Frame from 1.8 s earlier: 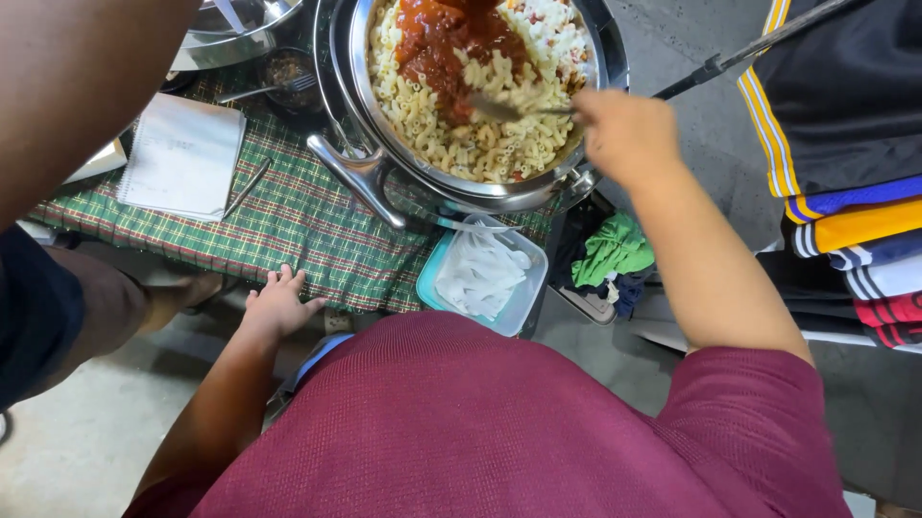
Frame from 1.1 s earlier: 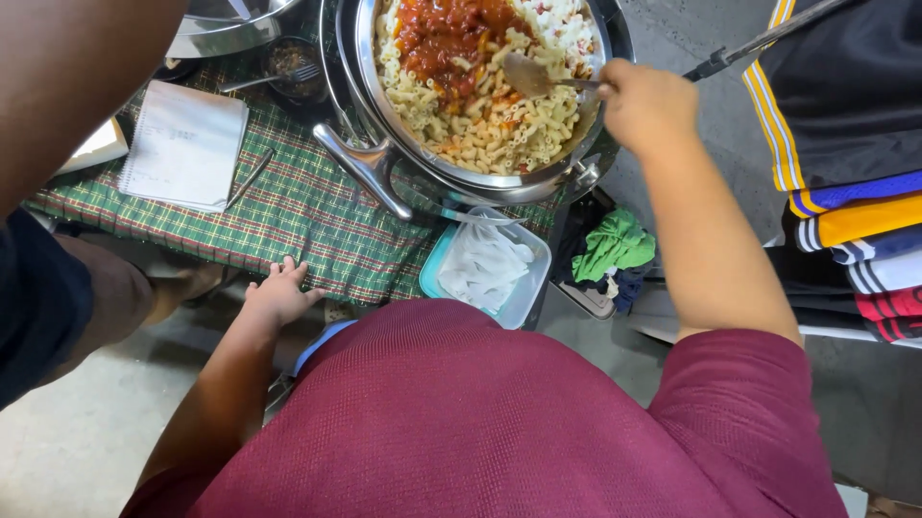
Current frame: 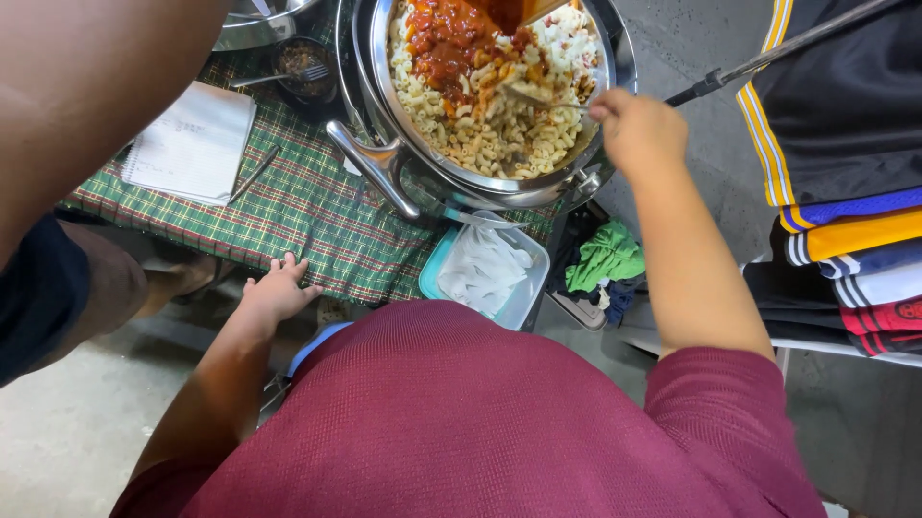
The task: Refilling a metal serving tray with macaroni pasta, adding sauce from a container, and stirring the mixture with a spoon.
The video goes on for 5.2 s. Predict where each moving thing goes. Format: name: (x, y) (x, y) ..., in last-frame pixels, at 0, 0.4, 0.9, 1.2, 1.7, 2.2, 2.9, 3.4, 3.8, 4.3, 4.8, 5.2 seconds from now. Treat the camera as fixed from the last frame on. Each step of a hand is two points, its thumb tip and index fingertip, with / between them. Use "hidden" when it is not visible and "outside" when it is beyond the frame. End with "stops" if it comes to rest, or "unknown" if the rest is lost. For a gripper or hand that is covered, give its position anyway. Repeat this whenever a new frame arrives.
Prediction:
metal serving spoon: (550, 101) (517, 124) hidden hidden hidden outside outside outside outside outside outside (531, 46)
right hand: (602, 106)/(592, 110) (559, 133)/(557, 127) outside outside (553, 43)/(547, 12) (522, 3)/(525, 37) outside outside outside (581, 42)/outside (578, 55)/(568, 13) (566, 93)/(549, 58)

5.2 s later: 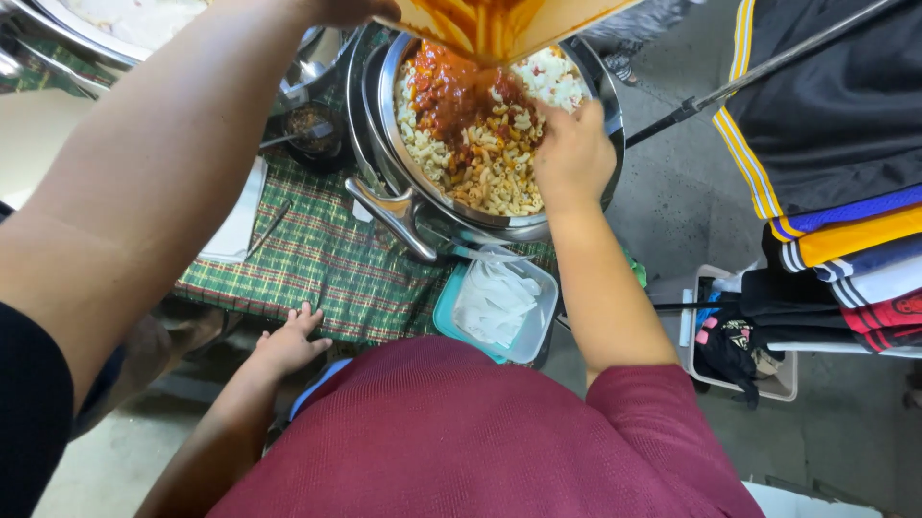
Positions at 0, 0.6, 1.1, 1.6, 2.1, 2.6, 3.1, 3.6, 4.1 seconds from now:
metal serving spoon: (524, 95) (519, 56) (514, 22) (467, 132) (483, 97) (502, 57) (524, 10) (515, 46) (506, 79)
right hand: (561, 133)/(542, 103) (497, 39)/(513, 70) (540, 61)/(527, 23) (497, 166)/(494, 154) (573, 132)/(571, 131) (653, 39)/outside (556, 58)/(539, 23) (683, 29)/outside (537, 124)/(526, 95)

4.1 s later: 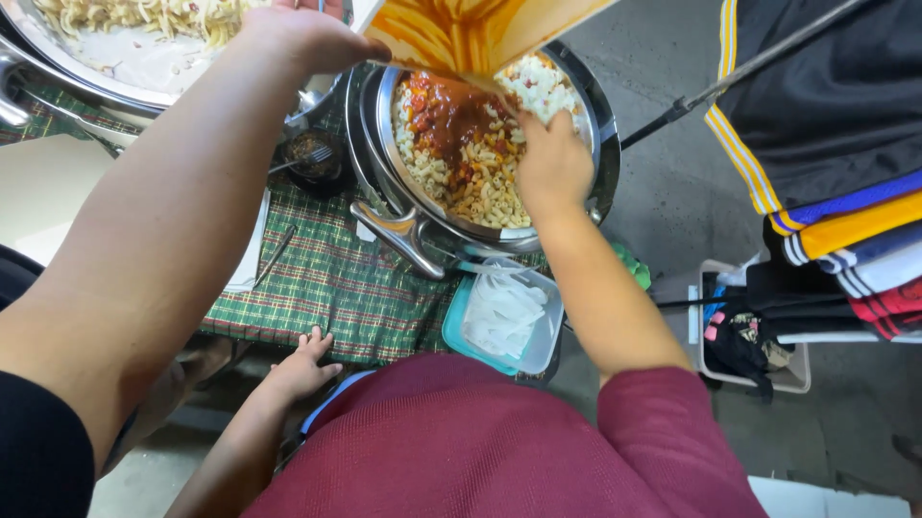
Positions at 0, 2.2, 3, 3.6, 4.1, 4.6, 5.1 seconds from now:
metal serving spoon: (501, 98) hidden hidden hidden (502, 102) (507, 98) (513, 148)
right hand: (535, 140)/(522, 112) (570, 34)/(559, 10) (485, 59)/(469, 54) (474, 61)/(445, 42) (542, 137)/(518, 120) (545, 139)/(517, 107) (556, 192)/(533, 161)

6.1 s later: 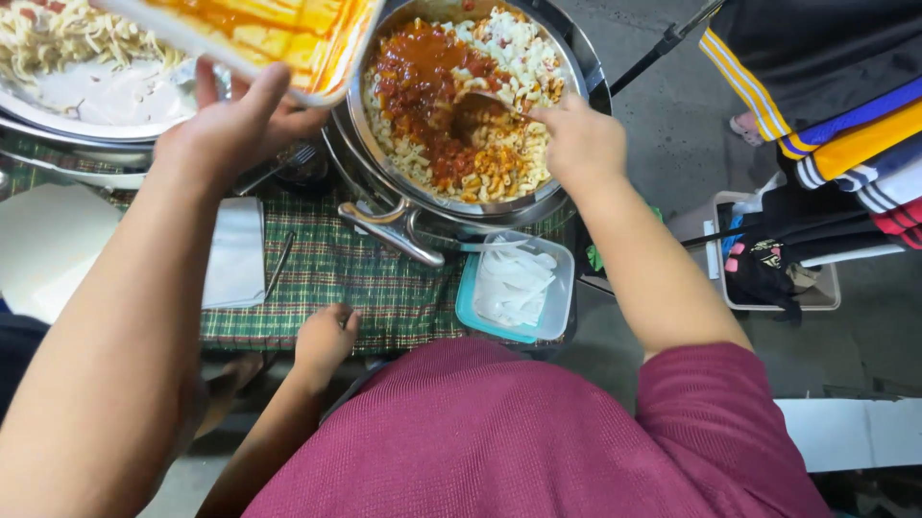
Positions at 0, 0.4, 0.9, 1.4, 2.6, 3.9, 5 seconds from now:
metal serving spoon: (504, 108) (512, 120) (548, 52) (523, 81) (540, 152) (532, 119) (427, 123)
left hand: (359, 314)/(350, 316) (355, 285)/(346, 311) (357, 289)/(350, 307) (364, 291)/(353, 302) stops
right hand: (555, 134)/(535, 120) (534, 137)/(530, 130) (579, 71)/(572, 64) (564, 92)/(569, 95) (548, 161)/(565, 148) (557, 126)/(574, 143) (449, 131)/(469, 146)

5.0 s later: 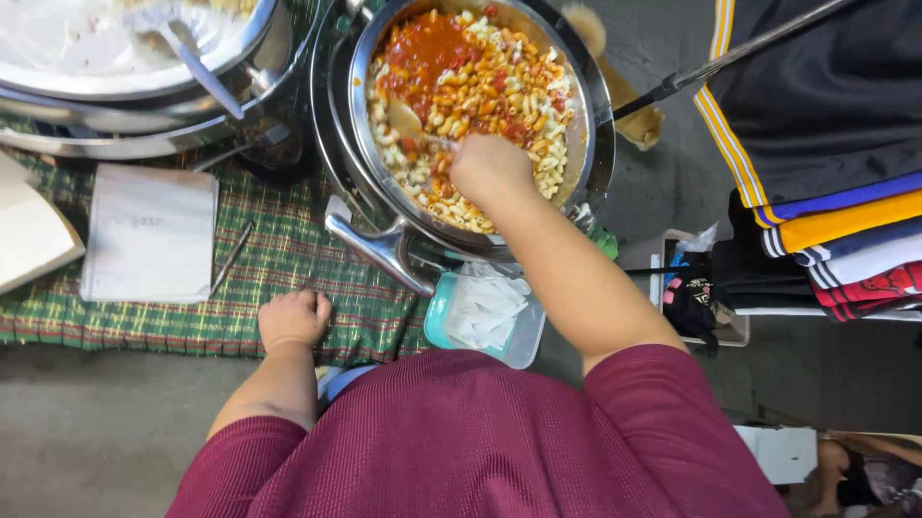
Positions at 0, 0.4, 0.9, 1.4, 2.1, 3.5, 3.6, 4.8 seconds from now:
metal serving spoon: (428, 137) (536, 155) (528, 125) (579, 149) (568, 58) (533, 27) (524, 34) (567, 153)
right hand: (452, 150)/(468, 167) (572, 170)/(588, 189) (563, 145)/(564, 150) (600, 148)/(621, 153) (597, 81)/(590, 82) (556, 31)/(555, 44) (533, 31)/(538, 53) (572, 160)/(573, 155)

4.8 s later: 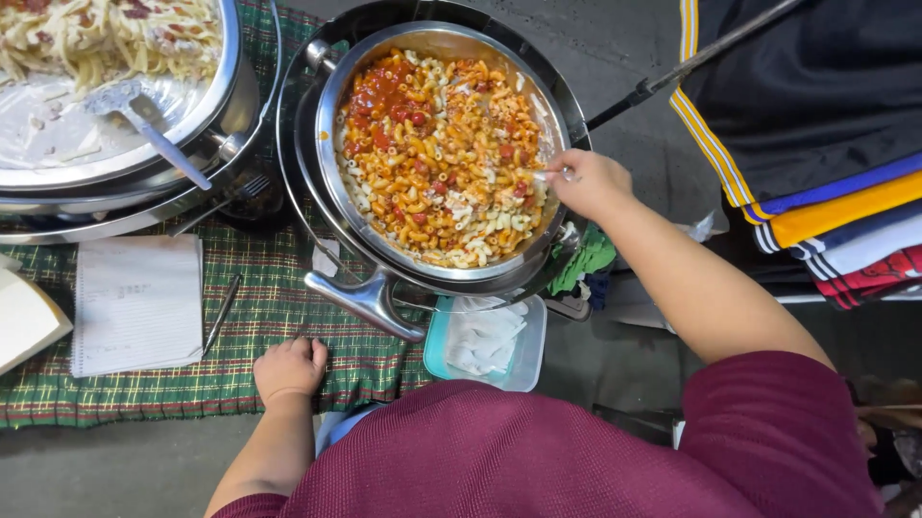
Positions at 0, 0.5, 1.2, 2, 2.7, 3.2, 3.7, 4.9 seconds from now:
metal serving spoon: (542, 174) (542, 133) (514, 229) (519, 221) (509, 247) (490, 177) (522, 93) (507, 186)
right hand: (548, 181)/(548, 175) (564, 133)/(577, 138) (513, 225)/(529, 225) (557, 218)/(557, 239) (544, 229)/(545, 229) (518, 195)/(525, 197) (551, 82)/(560, 85) (558, 193)/(553, 193)

